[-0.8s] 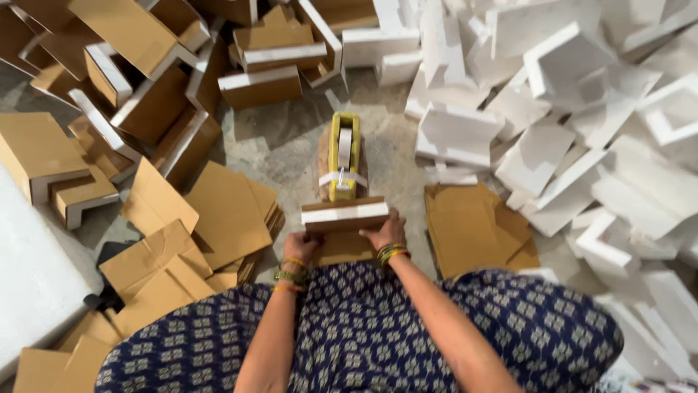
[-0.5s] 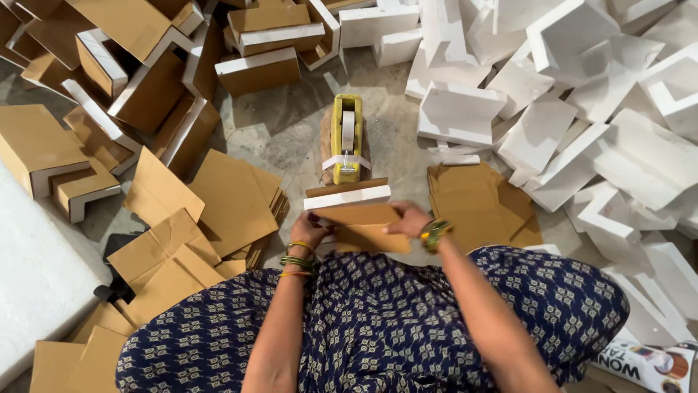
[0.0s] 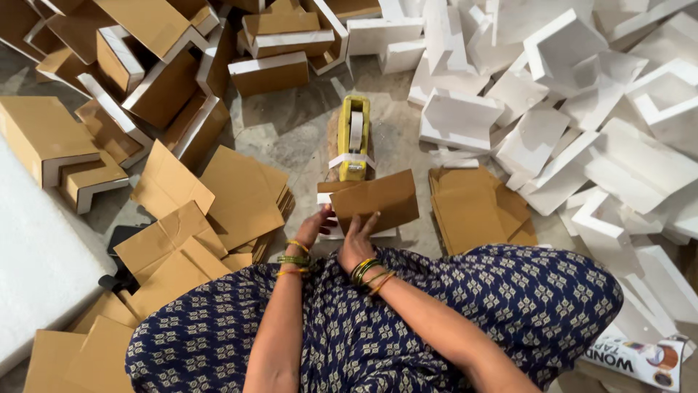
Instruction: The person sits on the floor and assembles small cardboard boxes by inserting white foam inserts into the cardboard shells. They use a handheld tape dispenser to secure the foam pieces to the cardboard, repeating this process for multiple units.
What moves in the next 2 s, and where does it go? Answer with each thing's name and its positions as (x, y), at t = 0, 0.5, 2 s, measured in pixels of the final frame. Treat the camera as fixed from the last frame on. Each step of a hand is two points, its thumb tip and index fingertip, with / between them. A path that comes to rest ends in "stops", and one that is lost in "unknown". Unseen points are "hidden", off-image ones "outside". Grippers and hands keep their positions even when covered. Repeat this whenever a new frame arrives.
white foam corner piece with cardboard backing: (326, 201) (321, 197) (349, 207)
folded brown cardboard sheet: (375, 203) (366, 211) (350, 230)
left hand: (329, 211)/(336, 215) (337, 217)/(332, 214) (323, 214)/(319, 203)
right hand: (349, 245)/(361, 210) (384, 206)/(400, 195) (368, 219)/(381, 194)

